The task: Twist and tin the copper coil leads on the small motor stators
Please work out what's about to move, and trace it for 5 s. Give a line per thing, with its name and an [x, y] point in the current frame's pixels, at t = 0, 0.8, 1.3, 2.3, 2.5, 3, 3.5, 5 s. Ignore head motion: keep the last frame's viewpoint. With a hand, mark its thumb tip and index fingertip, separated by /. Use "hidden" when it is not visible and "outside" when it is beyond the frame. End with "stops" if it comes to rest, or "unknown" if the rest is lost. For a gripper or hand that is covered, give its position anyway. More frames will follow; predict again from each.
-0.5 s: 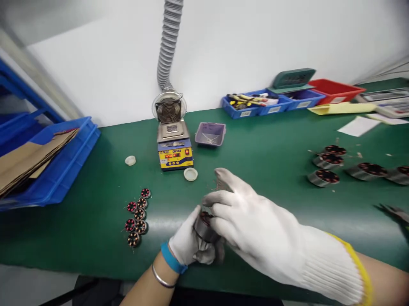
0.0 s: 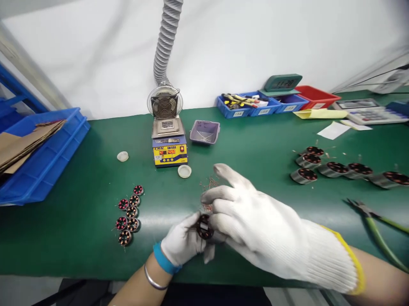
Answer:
copper-wound motor stator: [205, 226] [203, 233] [191, 213] [201, 217] [204, 220] [197, 211] [197, 240] [205, 225]
left hand: [192, 207]/[204, 209] [198, 209]/[208, 219] unknown
right hand: [217, 221]/[217, 230] [228, 214]/[228, 222] [206, 225]/[200, 224] [213, 215]/[209, 221] [223, 210]/[224, 218] [219, 220]/[212, 215] [203, 224]/[200, 228] [206, 206]/[209, 209]

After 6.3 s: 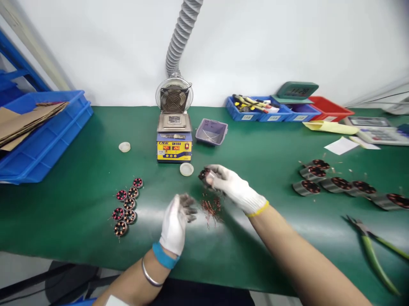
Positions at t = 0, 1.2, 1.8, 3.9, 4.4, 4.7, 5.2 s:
copper-wound motor stator: [206, 177] [197, 159] [180, 109] outside hidden hidden hidden
copper-wound motor stator: [307, 188] [307, 188] [307, 188] hidden [233, 216] [201, 219] [201, 230]
left hand: [178, 192]/[187, 197] [201, 205]/[208, 214] [194, 200]/[204, 209] outside unknown
right hand: [204, 181]/[204, 171] [197, 162]/[194, 153] [183, 115]/[178, 108] unknown

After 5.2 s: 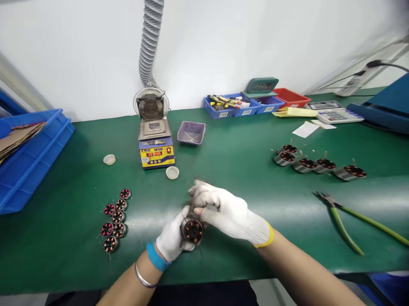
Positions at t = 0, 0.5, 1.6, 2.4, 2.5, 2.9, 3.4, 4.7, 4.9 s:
copper-wound motor stator: [192, 230] [189, 226] [186, 212] [188, 221] [183, 221] [183, 218] [187, 222] [184, 212] [181, 214]
left hand: [192, 205]/[198, 224] [184, 200]/[193, 215] [179, 201]/[192, 214] [179, 198]/[193, 210] [167, 199]/[170, 211] [173, 193]/[186, 214] [180, 202]/[195, 218] [167, 194]/[170, 209] [176, 193]/[185, 215]
right hand: [194, 209]/[197, 217] [191, 212]/[189, 219] [190, 195]/[191, 198] [188, 204]/[186, 210] [189, 208]/[188, 215] [190, 211]/[187, 219] [190, 216]/[192, 227] [193, 206]/[194, 211] [189, 206]/[190, 212]

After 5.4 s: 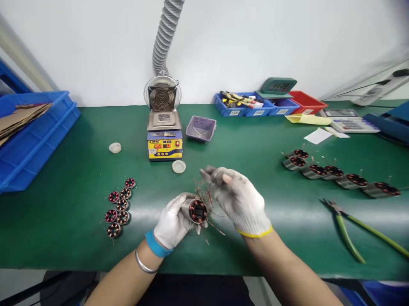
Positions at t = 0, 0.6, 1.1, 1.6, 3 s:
copper-wound motor stator: [196, 211] [198, 206] [203, 172] [191, 163] [170, 96]
left hand: [188, 194]/[195, 198] [178, 192]/[187, 187] [192, 196]/[186, 189] [200, 206]/[195, 198] [207, 217]/[196, 189]
right hand: [222, 178]/[221, 188] [199, 213]/[193, 195] [201, 181]/[199, 165] [190, 170]/[188, 158] [166, 102]/[170, 94]

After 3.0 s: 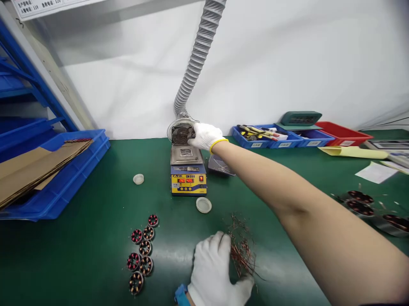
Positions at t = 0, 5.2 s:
left hand: [249, 281]/[229, 237] [218, 243]/[236, 257]
right hand: [189, 140]/[193, 133] [232, 251]/[239, 260]

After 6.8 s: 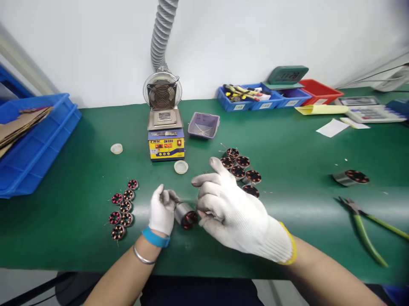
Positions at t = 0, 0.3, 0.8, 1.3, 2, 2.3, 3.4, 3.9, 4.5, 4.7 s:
copper-wound motor stator: [186, 216] [196, 213] [193, 210] [195, 224] [196, 213] [199, 222] hidden [197, 170] [193, 156] [191, 158]
left hand: [168, 181]/[174, 197] [186, 190]/[194, 205] [192, 195]/[201, 204] [195, 201]/[199, 220] [189, 193]/[200, 210] [186, 190]/[196, 204] [187, 200]/[198, 198] [181, 190]/[190, 202] [189, 193]/[198, 207] [191, 193]/[198, 207]
right hand: [203, 210]/[204, 217] [204, 208]/[205, 213] [223, 191]/[230, 201] [198, 209]/[198, 214] stops

